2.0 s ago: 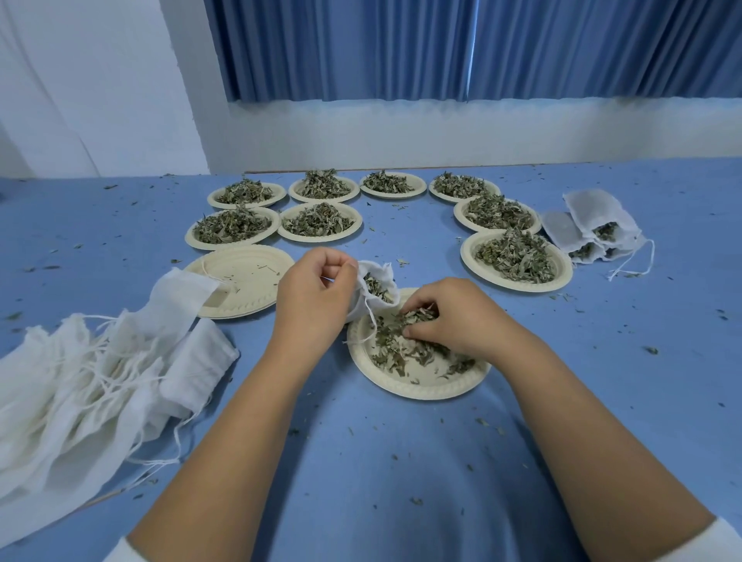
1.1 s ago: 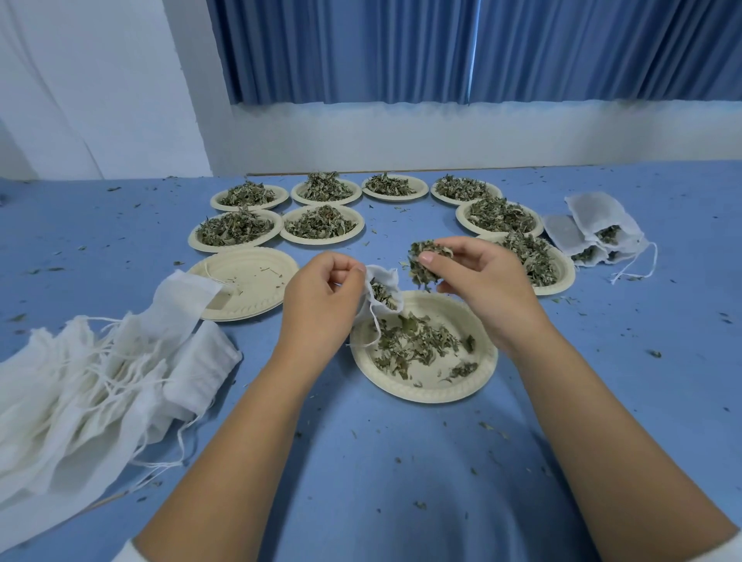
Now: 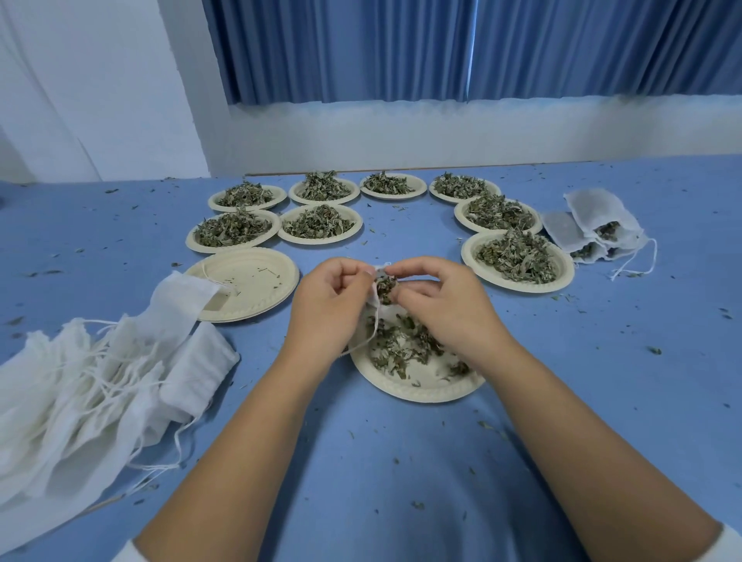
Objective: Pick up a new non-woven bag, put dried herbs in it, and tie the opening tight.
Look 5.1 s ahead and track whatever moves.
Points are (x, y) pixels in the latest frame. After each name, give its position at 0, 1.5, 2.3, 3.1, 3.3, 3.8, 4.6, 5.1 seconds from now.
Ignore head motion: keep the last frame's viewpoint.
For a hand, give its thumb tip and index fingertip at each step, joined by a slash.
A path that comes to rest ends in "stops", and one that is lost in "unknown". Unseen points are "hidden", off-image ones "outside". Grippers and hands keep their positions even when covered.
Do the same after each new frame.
white drawstring bag with herbs: (378, 290) (371, 300) (365, 294) (364, 289) (369, 293) (361, 297) (372, 303) (373, 297)
bunch of dried herbs: (386, 287) hidden (395, 338) (413, 298) (408, 273) (385, 273) (383, 306) (381, 297)
left hand: (366, 269)/(374, 275) (359, 271)/(368, 276) (344, 264)/(353, 270) (345, 258)/(351, 264) (352, 263)/(361, 270) (351, 263)/(361, 267) (370, 274)/(376, 284) (367, 276)/(378, 282)
right hand: (392, 292)/(383, 275) (400, 311)/(368, 305) (376, 360)/(366, 328) (403, 291)/(401, 275) (409, 267)/(410, 249) (392, 271)/(397, 251) (390, 303)/(366, 294) (395, 302)/(389, 293)

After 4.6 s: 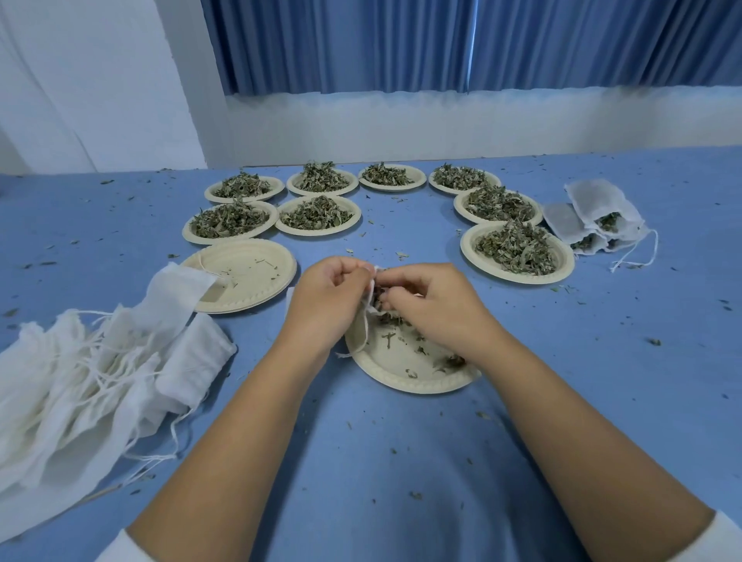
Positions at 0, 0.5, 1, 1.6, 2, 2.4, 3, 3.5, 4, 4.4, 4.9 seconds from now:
white drawstring bag with herbs: (370, 294) (371, 288) (366, 283) (368, 288) (366, 289) (359, 285) (372, 281) (366, 282) (351, 270) (373, 284) (387, 291)
bunch of dried herbs: (381, 297) (379, 287) (374, 276) (374, 287) (365, 286) (357, 285) (371, 290) (366, 290) (350, 269) (373, 290) (383, 296)
left hand: (368, 265)/(375, 274) (365, 267)/(376, 273) (345, 254)/(356, 263) (355, 259)/(363, 265) (356, 257)/(364, 268) (336, 249)/(347, 258) (358, 248)/(366, 259) (352, 245)/(359, 255) (327, 232)/(331, 240) (354, 250)/(358, 257) (367, 260)/(371, 270)
right hand: (389, 294)/(364, 284) (393, 293)/(387, 283) (410, 271)/(401, 267) (376, 282)/(375, 279) (370, 308)/(349, 310) (389, 303)/(355, 301) (384, 300)/(354, 294) (387, 291)/(353, 270) (411, 275)/(391, 267) (438, 313)/(394, 340) (464, 329)/(449, 361)

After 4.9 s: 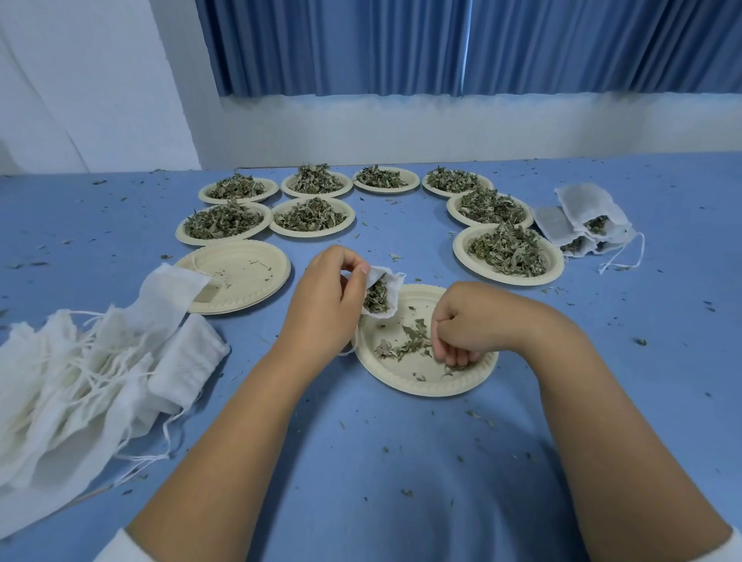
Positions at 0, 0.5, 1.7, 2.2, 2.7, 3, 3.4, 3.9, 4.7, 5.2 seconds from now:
white drawstring bag with herbs: (380, 292) (360, 275) (366, 279) (370, 284) (373, 283) (382, 288) (379, 283) (378, 290) (370, 282) (365, 282)
bunch of dried herbs: (376, 297) (360, 279) (365, 283) (368, 287) (382, 281) (383, 281) (385, 281) (378, 283) (368, 287) (367, 285)
left hand: (360, 261)/(364, 271) (334, 245)/(338, 254) (339, 249)/(344, 258) (348, 253)/(352, 260) (362, 251)/(368, 254) (383, 266)/(388, 269) (368, 256)/(374, 262) (377, 262)/(383, 266) (354, 251)/(361, 257) (348, 250)/(354, 258)
right hand: (456, 329)/(441, 360) (435, 311)/(419, 327) (378, 354)/(367, 323) (379, 339)/(378, 335) (378, 269)/(379, 258) (379, 285)/(379, 277) (397, 280)/(374, 265) (382, 281)/(375, 284) (369, 311)/(350, 295) (377, 294)/(355, 280)

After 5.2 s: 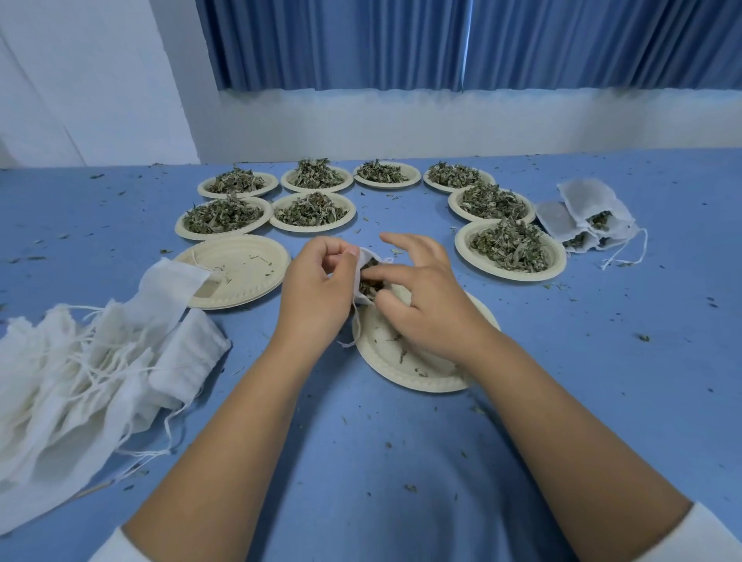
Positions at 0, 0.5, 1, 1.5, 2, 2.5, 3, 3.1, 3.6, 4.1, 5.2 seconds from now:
white drawstring bag with herbs: (368, 277) (371, 279) (373, 281) (374, 282) (372, 280) (369, 284) (379, 288) (380, 288) (382, 287) (383, 288) (368, 287)
left hand: (350, 244)/(357, 252) (348, 246)/(355, 253) (350, 248)/(357, 256) (351, 248)/(356, 255) (351, 246)/(356, 255) (368, 251)/(375, 256) (370, 255)/(373, 262) (371, 257)/(376, 265) (375, 259)/(378, 268) (373, 258)/(378, 266) (363, 250)/(369, 255)
right hand: (380, 289)/(357, 275) (432, 303)/(413, 320) (422, 312)/(395, 325) (389, 352)/(378, 341) (396, 307)/(394, 308) (373, 279)/(373, 279) (410, 299)/(401, 301) (432, 327)/(427, 331) (439, 344)/(419, 346) (400, 372)/(385, 339) (368, 280)/(363, 281)

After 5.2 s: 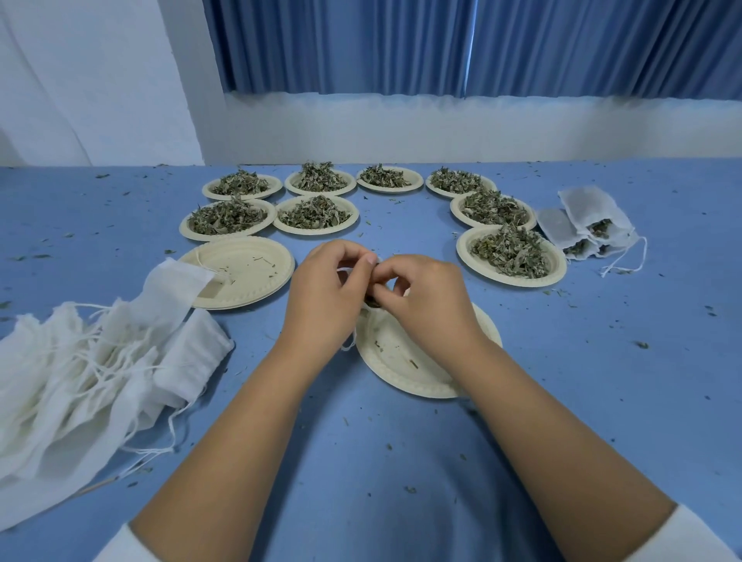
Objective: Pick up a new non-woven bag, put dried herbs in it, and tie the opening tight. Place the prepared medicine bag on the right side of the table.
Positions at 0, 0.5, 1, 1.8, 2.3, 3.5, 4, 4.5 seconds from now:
white drawstring bag with herbs: (371, 290) (365, 279) (368, 273) (360, 260) (408, 226) (576, 209) (563, 209) (565, 207)
left hand: (367, 254)/(372, 259) (354, 246)/(362, 252) (372, 270)/(371, 255) (366, 279)/(379, 271) (412, 234)/(401, 254) (591, 217)/(593, 222) (579, 211)/(568, 223) (587, 225)/(577, 206)
right hand: (371, 283)/(366, 284) (371, 278)/(361, 271) (389, 279)/(394, 303) (386, 263)/(377, 276) (441, 240)/(445, 251) (625, 220)/(624, 227) (610, 221)/(620, 219) (611, 225)/(608, 210)

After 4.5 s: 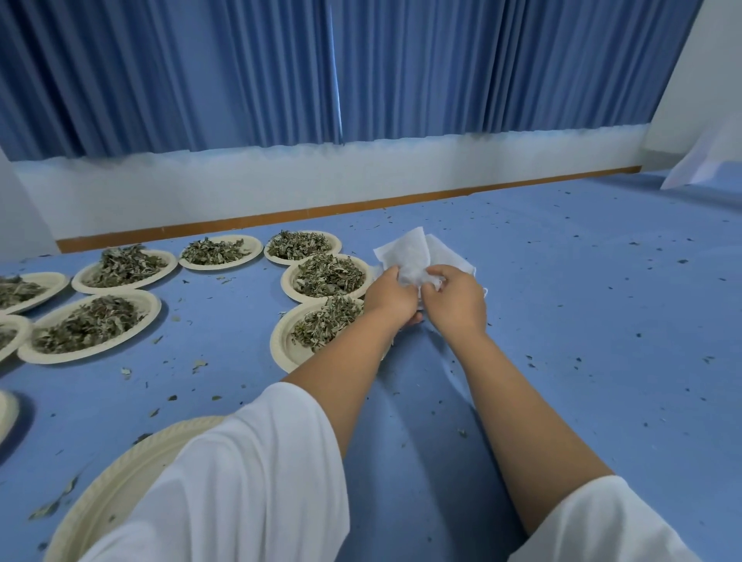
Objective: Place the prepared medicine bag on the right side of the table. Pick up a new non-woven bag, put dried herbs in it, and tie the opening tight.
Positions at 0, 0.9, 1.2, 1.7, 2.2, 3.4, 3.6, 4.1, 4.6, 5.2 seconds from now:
white drawstring bag with herbs: (407, 257) (421, 254) (426, 260) stops
beige paper plate: (160, 508) (160, 508) (160, 508) (173, 534) (41, 484) outside outside outside stops
empty white drawstring bag: outside outside outside outside outside outside outside outside (84, 426) (70, 430)
left hand: (407, 286)/(400, 264) (405, 269)/(400, 255) (360, 290)/(372, 287) (163, 415)/(178, 396) outside outside outside outside (108, 440)/(112, 400) (60, 446)/(80, 464)
right hand: (429, 283)/(427, 266) (421, 270)/(427, 255) (379, 287)/(377, 279) (191, 429)/(204, 414) (152, 390)/(164, 415) outside/(22, 381) outside/(11, 392) outside (131, 397)/(124, 411) (277, 366)/(286, 364)

